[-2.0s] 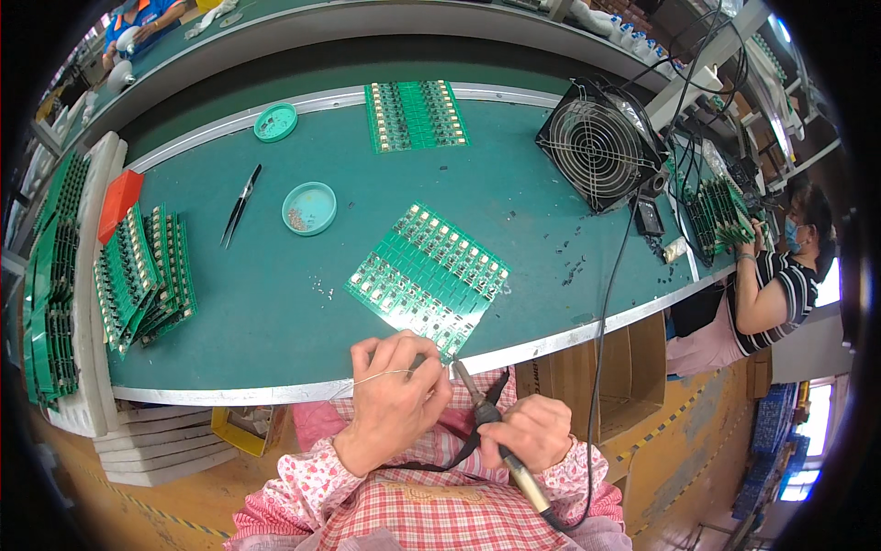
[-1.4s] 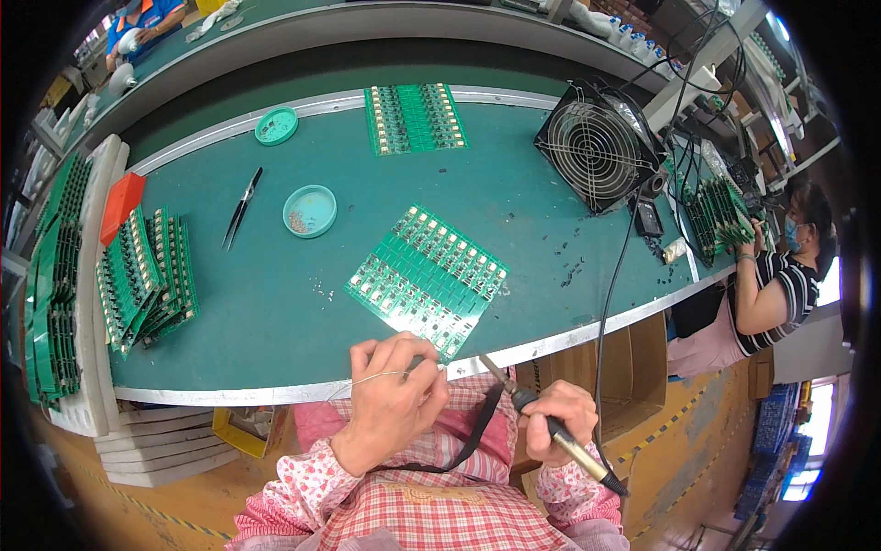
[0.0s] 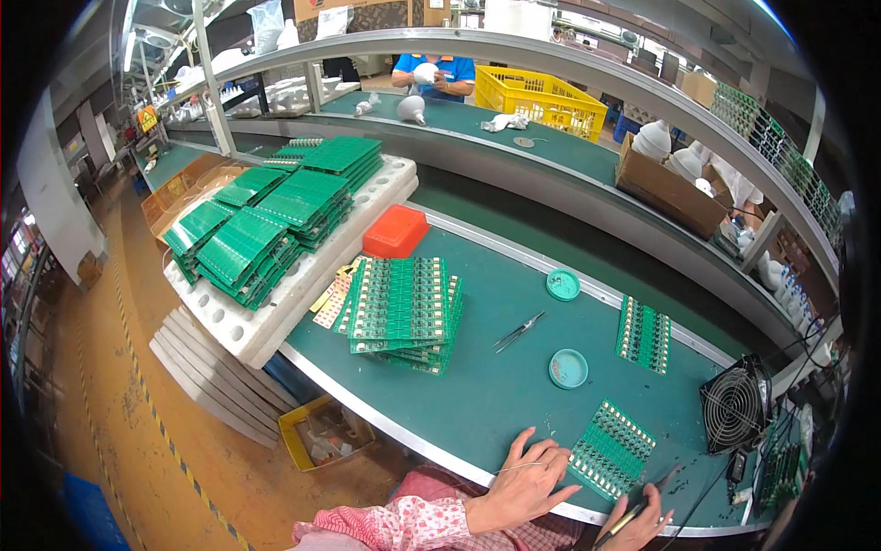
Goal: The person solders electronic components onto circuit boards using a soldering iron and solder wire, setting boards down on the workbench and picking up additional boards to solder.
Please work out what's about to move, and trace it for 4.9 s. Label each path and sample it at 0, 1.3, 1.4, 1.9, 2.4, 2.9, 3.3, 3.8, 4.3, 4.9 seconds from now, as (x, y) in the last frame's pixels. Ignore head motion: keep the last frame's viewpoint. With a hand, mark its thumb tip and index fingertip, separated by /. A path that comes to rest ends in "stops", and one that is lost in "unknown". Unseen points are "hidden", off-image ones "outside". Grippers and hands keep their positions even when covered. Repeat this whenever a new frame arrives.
soldering iron: (633, 512) (667, 451) (656, 448) (609, 518) (646, 476) (613, 503) (622, 508) (621, 519) (601, 528) (595, 523)
solder wire: (527, 466) (524, 488) (520, 490) (518, 497) (502, 462) (526, 495) (519, 486) (508, 478) (519, 483) (523, 483)
green circuit board panel: (610, 450) (611, 502) (603, 498) (599, 497) (615, 468) (612, 475) stops
left hand: (575, 486)/(554, 478) (551, 507)/(546, 494) (555, 514)/(555, 503) (552, 518)/(545, 513) (537, 476)/(531, 480) (559, 515)/(554, 510) (555, 512)/(545, 507) (544, 488)/(539, 490) (549, 491)/(545, 494) (555, 490)/(550, 492)
right hand: (627, 498)/(655, 485) (651, 459)/(665, 441) (634, 465)/(647, 449) (576, 537)/(589, 527) (596, 509)/(635, 473) (578, 523)/(601, 503) (597, 520)/(606, 515) (604, 522)/(618, 511) (589, 527)/(605, 522) (583, 523)/(598, 517)

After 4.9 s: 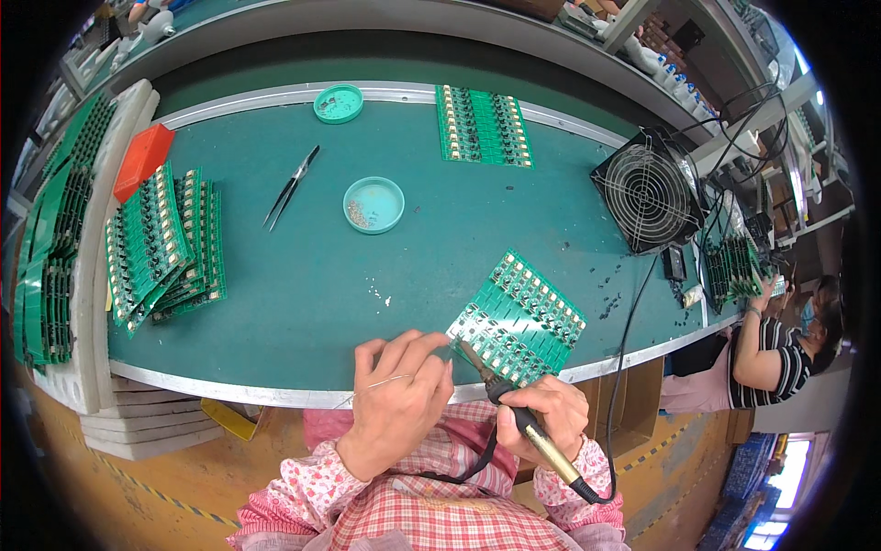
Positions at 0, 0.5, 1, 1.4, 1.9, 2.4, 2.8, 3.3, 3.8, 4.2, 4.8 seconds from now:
soldering iron: (512, 404) (491, 416) (554, 368) (542, 362) (542, 348) (562, 377) (534, 406) (526, 409) (498, 421) (535, 416) (552, 351)
solder wire: (395, 377) (397, 375) (390, 363) (390, 363) (393, 359) (392, 370) (399, 370) (404, 369) (396, 370) (396, 366) (396, 360)
right hand: (497, 407)/(512, 396) (478, 421)/(486, 410) (560, 361)/(560, 358) (546, 355)/(549, 352) (548, 334)/(549, 336) (568, 365)/(570, 366) (524, 399)/(541, 395) (513, 403)/(530, 401) (482, 429)/(496, 417) (523, 407)/(534, 403) (559, 334)/(556, 340)

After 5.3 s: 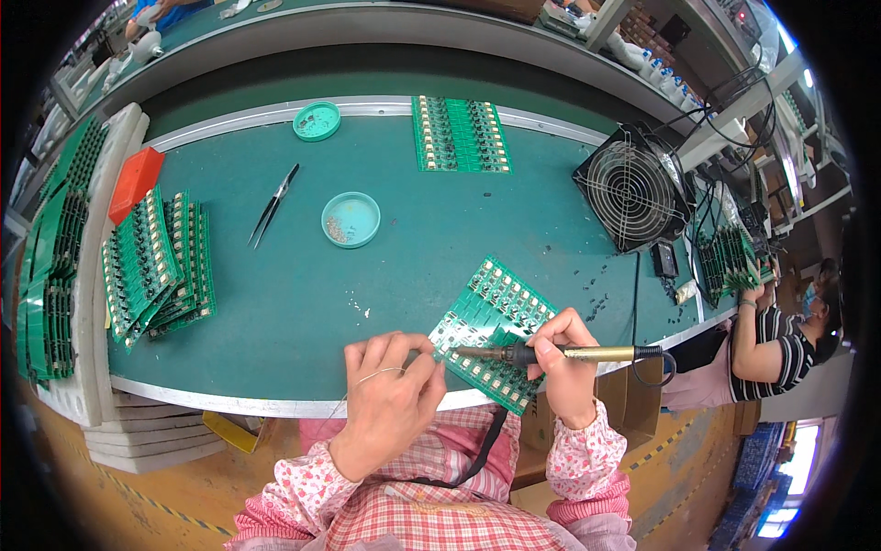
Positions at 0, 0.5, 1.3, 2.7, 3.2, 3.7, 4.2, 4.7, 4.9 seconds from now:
soldering iron: (535, 355) (535, 355) (525, 416) (550, 385) (543, 362) (545, 361) (578, 348) (525, 337) (504, 376)
solder wire: (384, 369) (382, 369) (394, 381) (395, 376) (394, 377) (397, 376) (389, 373) (386, 374) (410, 391)
green circuit board panel: (498, 332) (498, 332) (498, 332) (498, 332) (498, 332) (498, 332) (498, 332) (470, 325) (469, 319)
left hand: (434, 370)/(424, 377) (433, 370)/(423, 377) (442, 383)/(435, 383) (443, 380)/(435, 382) (445, 381)/(434, 384) (447, 380)/(438, 381) (442, 383)/(438, 376) (444, 382)/(439, 374) (465, 408)/(454, 402)
right hand: (538, 338)/(538, 342) (540, 338)/(540, 343) (515, 410)/(530, 405) (551, 373)/(552, 374) (547, 344)/(545, 350) (548, 341)/(546, 348) (570, 352)/(568, 336) (503, 361)/(507, 337) (481, 397)/(475, 385)

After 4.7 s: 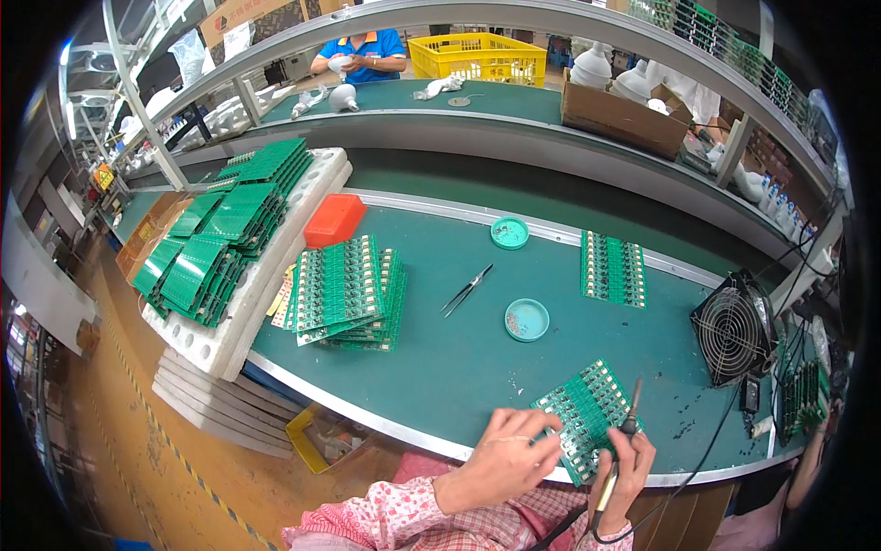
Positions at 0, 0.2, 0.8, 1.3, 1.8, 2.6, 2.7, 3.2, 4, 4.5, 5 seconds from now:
soldering iron: (624, 439) (599, 465) (629, 488) (596, 494) (586, 491) (606, 490) (619, 478) (605, 479) (593, 499) (628, 453) (627, 453)
solder wire: (513, 438) (527, 456) (497, 458) (496, 455) (498, 455) (498, 446) (499, 445) (500, 446) (501, 444) stops
left hand: (554, 456)/(554, 448) (563, 480)/(557, 472) (539, 465)/(529, 470) (535, 462)/(527, 464) (537, 463)/(530, 464) (540, 457)/(529, 461) (540, 456)/(530, 461) (541, 456)/(532, 459) (541, 455)/(532, 459) stops
right hand: (600, 456)/(610, 436) (574, 480)/(575, 466) (619, 488)/(630, 482) (583, 493)/(597, 486) (576, 491)/(585, 486) (599, 489)/(602, 485) (619, 472)/(619, 472) (601, 470)/(603, 469) (588, 493)/(589, 488) (640, 438)/(627, 444) (635, 441)/(625, 446)

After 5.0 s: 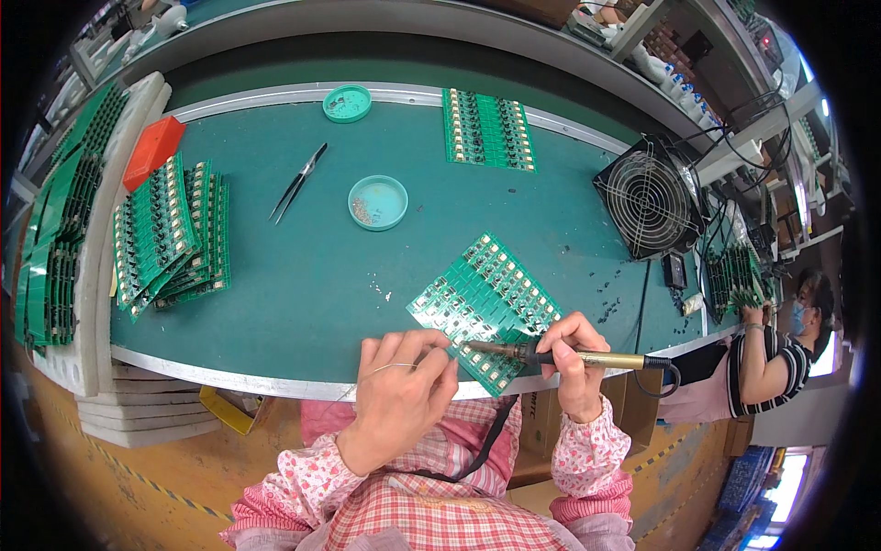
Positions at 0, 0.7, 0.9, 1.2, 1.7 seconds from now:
soldering iron: (549, 355) (575, 338) (592, 324) (580, 316) (575, 314)
right hand: (557, 341)/(544, 345) (594, 327)/(575, 331) (602, 320)/(590, 313) (591, 311)/(581, 304) (579, 316)/(570, 303)

